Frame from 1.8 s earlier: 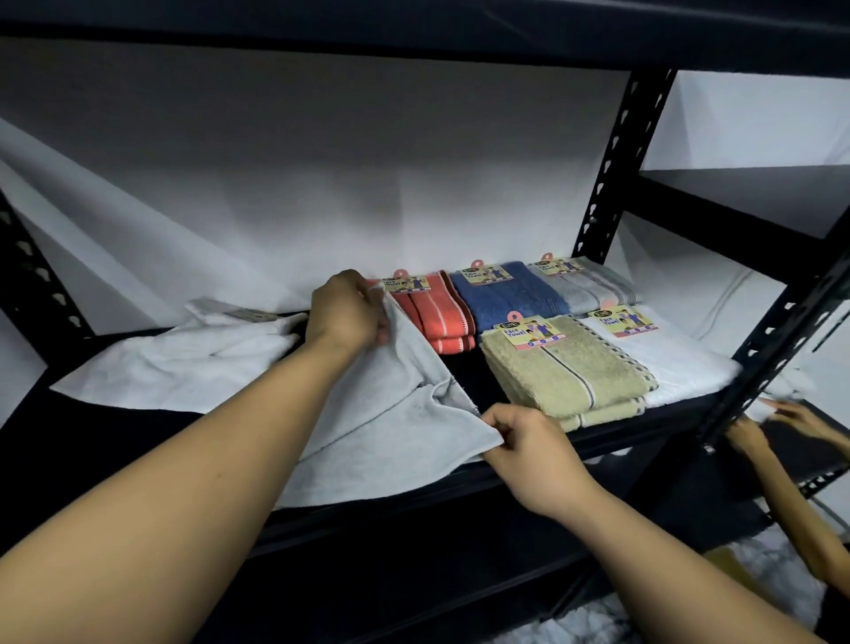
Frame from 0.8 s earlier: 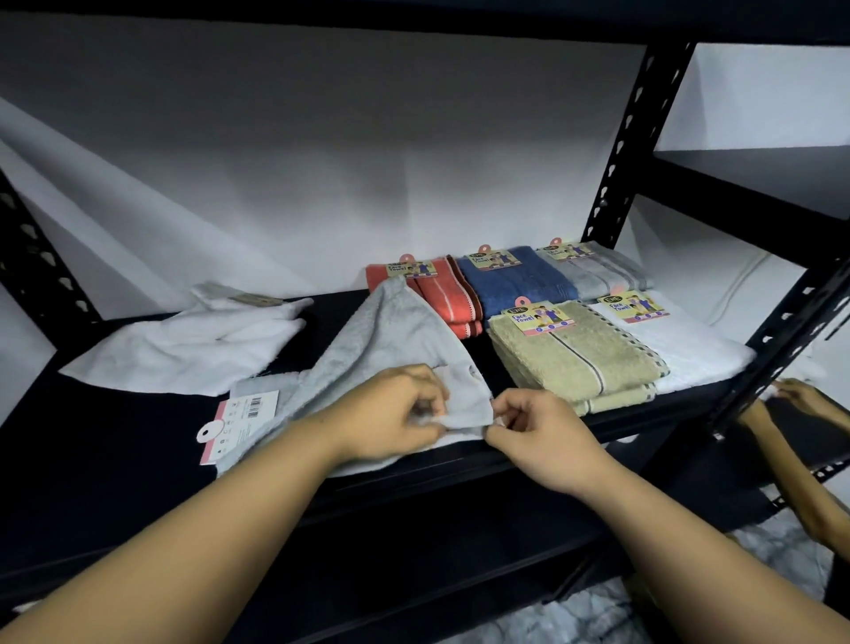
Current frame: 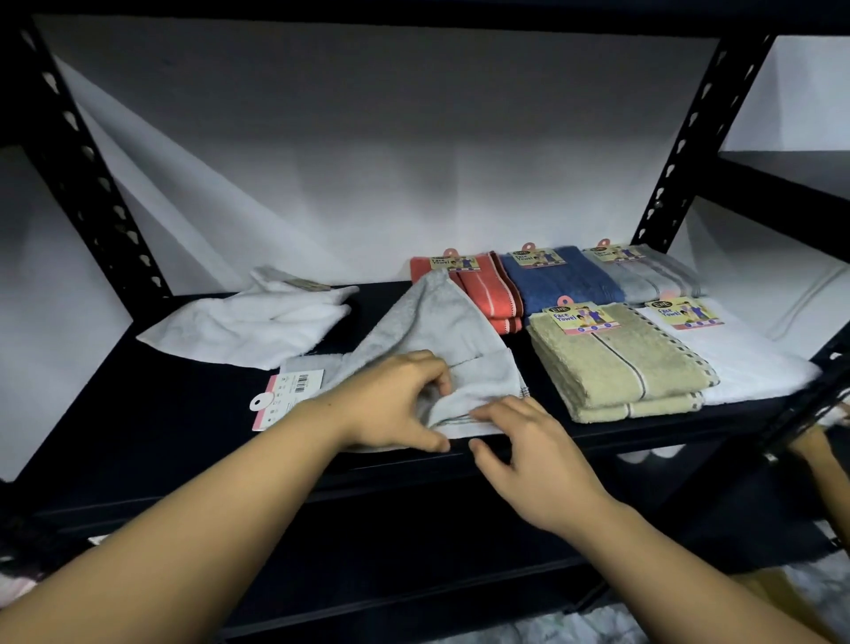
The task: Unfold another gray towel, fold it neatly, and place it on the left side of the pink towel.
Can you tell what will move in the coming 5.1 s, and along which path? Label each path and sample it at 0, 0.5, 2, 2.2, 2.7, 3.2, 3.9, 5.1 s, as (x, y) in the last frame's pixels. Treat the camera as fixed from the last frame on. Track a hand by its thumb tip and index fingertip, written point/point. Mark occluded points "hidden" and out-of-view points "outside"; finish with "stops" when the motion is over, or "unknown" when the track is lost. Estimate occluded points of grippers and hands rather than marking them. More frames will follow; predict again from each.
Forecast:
gray striped face towel: (418, 340) (399, 372) (398, 369) (399, 368) (402, 376) (403, 374) (402, 374) (404, 366)
left hand: (448, 443)/(447, 397) (338, 442)/(339, 432) (378, 422)/(375, 408) (369, 425)/(374, 420) (364, 437)/(380, 427) (374, 434)/(375, 432) (382, 433)/(374, 431) (440, 231)/(432, 237)
right hand: (475, 439)/(473, 412) (460, 419)/(475, 411) (475, 407)/(468, 402) (507, 415)/(497, 409) (521, 436)/(507, 418) (520, 412)/(522, 414) (524, 432)/(521, 438) (438, 390)/(444, 391)

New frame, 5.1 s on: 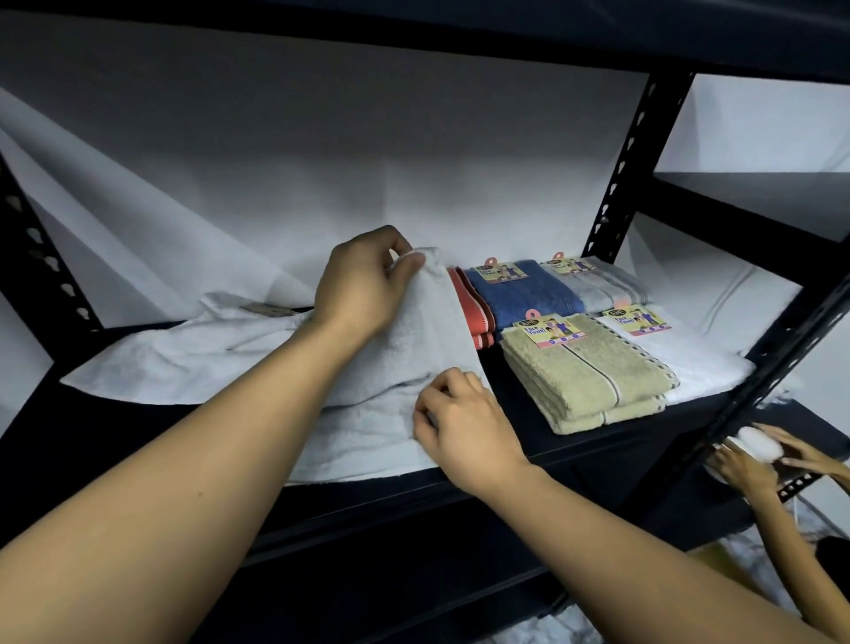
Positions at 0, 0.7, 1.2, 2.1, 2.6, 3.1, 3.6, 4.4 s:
gray striped face towel: (385, 392) (379, 392) (358, 399) (358, 395) (366, 386) (373, 368) (375, 395) (396, 407)
left hand: (417, 251)/(408, 257) (426, 256)/(411, 254) (408, 272)/(431, 268) (408, 266)/(420, 237) (441, 234)/(424, 229) (442, 249)/(421, 240) (451, 263)/(429, 253) (471, 291)/(450, 284)
right hand: (420, 414)/(425, 413) (416, 414)/(415, 390) (414, 414)/(411, 399) (413, 414)/(411, 374) (411, 412)/(402, 381) (363, 421)/(366, 391) (391, 428)/(402, 402) (429, 419)/(437, 381)

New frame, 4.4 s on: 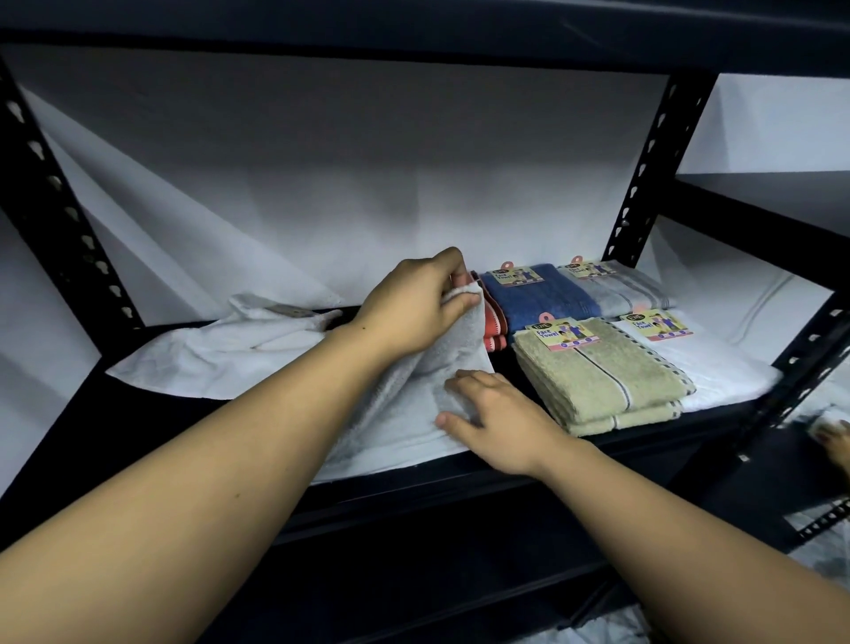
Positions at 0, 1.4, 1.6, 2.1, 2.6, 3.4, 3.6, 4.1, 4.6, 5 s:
gray striped face towel: (405, 405) (408, 412) (406, 413) (396, 408) (395, 403) (426, 414) (442, 433) (425, 445) (365, 443) (384, 426)
left hand: (478, 294)/(457, 287) (474, 321)/(454, 314) (471, 321)/(453, 313) (481, 293)/(461, 284) (482, 283)/(461, 277) (490, 314)/(469, 310) (525, 358)/(504, 355) (473, 375)/(479, 381) (351, 414)/(340, 373) (360, 429)/(339, 376)
right hand: (437, 417)/(447, 382) (474, 438)/(469, 432) (481, 441)/(489, 436) (429, 422)/(423, 400) (395, 432)/(426, 370) (514, 353)/(521, 330) (550, 338)/(557, 315) (524, 341)/(536, 331) (359, 418)/(359, 378) (438, 401)/(453, 363)

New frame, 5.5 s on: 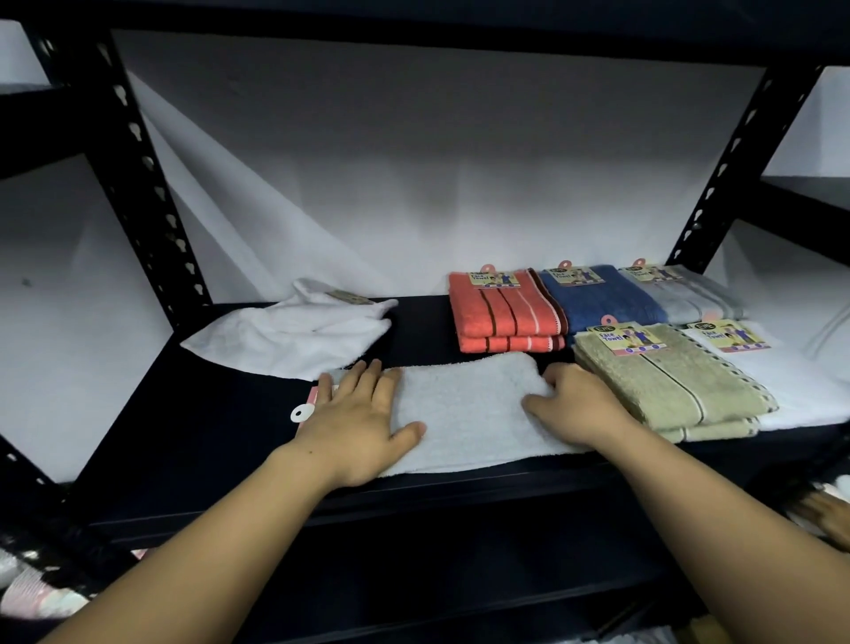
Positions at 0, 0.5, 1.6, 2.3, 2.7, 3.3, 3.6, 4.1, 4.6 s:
gray striped face towel: (452, 418) (502, 407) (430, 435) (454, 399) (455, 409) (443, 413) stops
left hand: (420, 418)/(399, 364) (482, 446)/(487, 407) (361, 426)/(372, 385) (466, 463)/(469, 443) (464, 464)/(470, 438) (425, 472)/(437, 438) (424, 469)/(430, 447) (424, 466)/(423, 455) (395, 492)/(414, 449)
right hand: (528, 397)/(544, 397) (553, 354)/(545, 334) (400, 410)/(401, 381) (487, 461)/(495, 431) (504, 457)/(506, 441) (511, 464)/(507, 439) (486, 466)/(482, 443) (482, 459)/(486, 460) (479, 466)/(484, 433)

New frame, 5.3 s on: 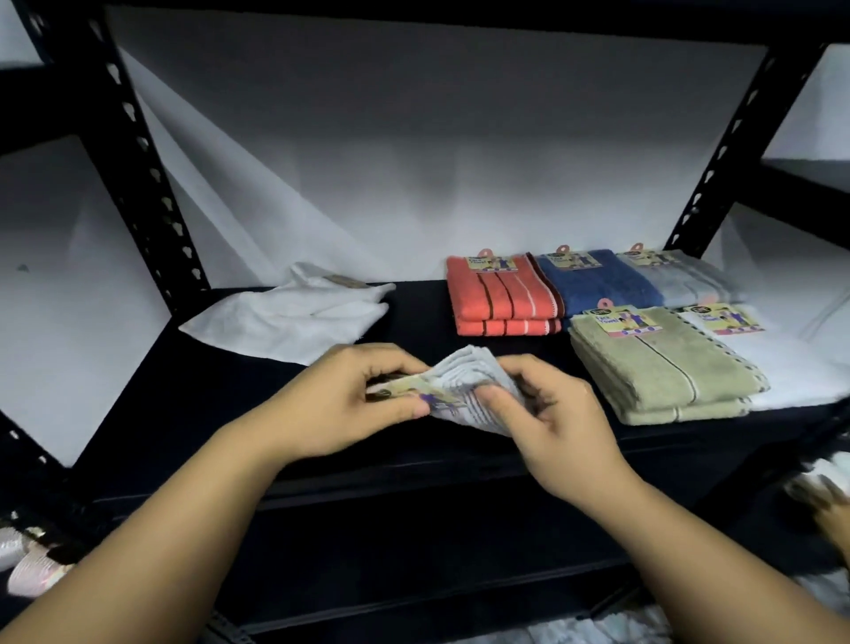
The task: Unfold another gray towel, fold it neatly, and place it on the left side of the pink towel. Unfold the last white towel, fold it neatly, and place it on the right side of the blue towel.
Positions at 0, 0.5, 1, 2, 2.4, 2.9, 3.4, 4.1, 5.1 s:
gray striped face towel: (458, 388) (600, 323) (698, 280) (679, 276) (682, 283) (675, 271) (686, 264) stops
white face towel: (292, 319) (292, 319) (292, 319) (292, 319) (292, 319) (292, 319) (292, 319) (341, 341) (429, 348)
left hand: (428, 407)/(434, 384) (559, 292)/(558, 282) (653, 252)/(637, 256) (660, 261)/(647, 243) (692, 270)/(647, 252) (679, 283)/(628, 240) (461, 305)/(433, 281) (356, 334)/(351, 351) (383, 194)/(393, 221)
right hand: (482, 391)/(473, 376) (663, 277)/(657, 284) (742, 223)/(761, 203) (671, 231)/(681, 231) (666, 242)/(682, 238) (674, 229)/(693, 222) (493, 311)/(492, 287) (425, 361)/(426, 343) (487, 215)/(487, 202)

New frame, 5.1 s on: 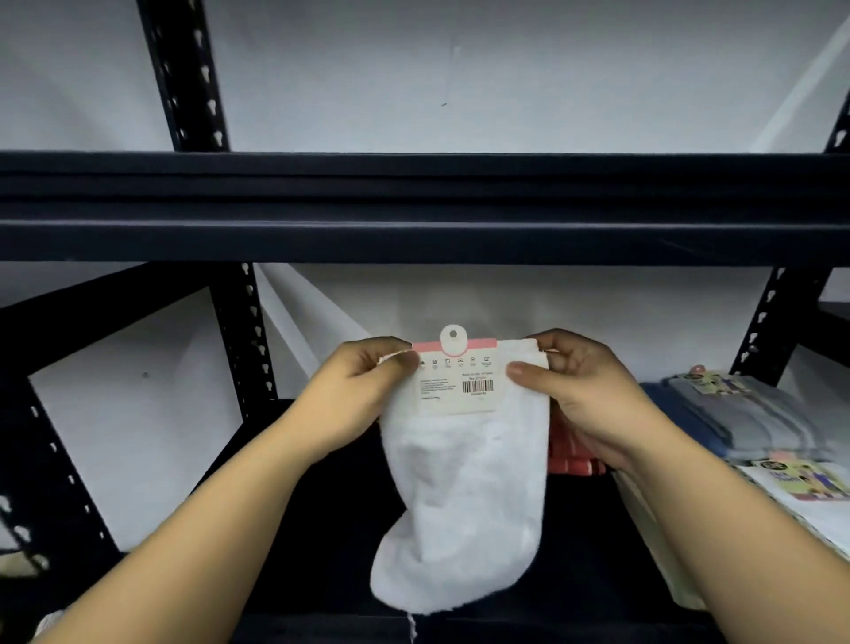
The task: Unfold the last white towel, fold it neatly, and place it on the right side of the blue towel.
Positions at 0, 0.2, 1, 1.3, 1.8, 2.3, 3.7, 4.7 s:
white face towel: (465, 478) (493, 479) (490, 500) (463, 445) (454, 424) (451, 545) (456, 541) (444, 545)
left hand: (418, 355)/(424, 376) (427, 372)/(428, 357) (451, 354)/(439, 360) (374, 333)/(363, 343) (334, 368)/(333, 372) (303, 554)/(319, 548) (358, 479)/(356, 469) (334, 479)/(331, 476)
right hand: (510, 372)/(512, 358) (526, 358)/(529, 352) (514, 417)/(523, 423) (564, 448)/(573, 455) (581, 413)/(590, 416) (573, 570)/(572, 546) (562, 490)/(563, 503) (559, 493)/(564, 485)

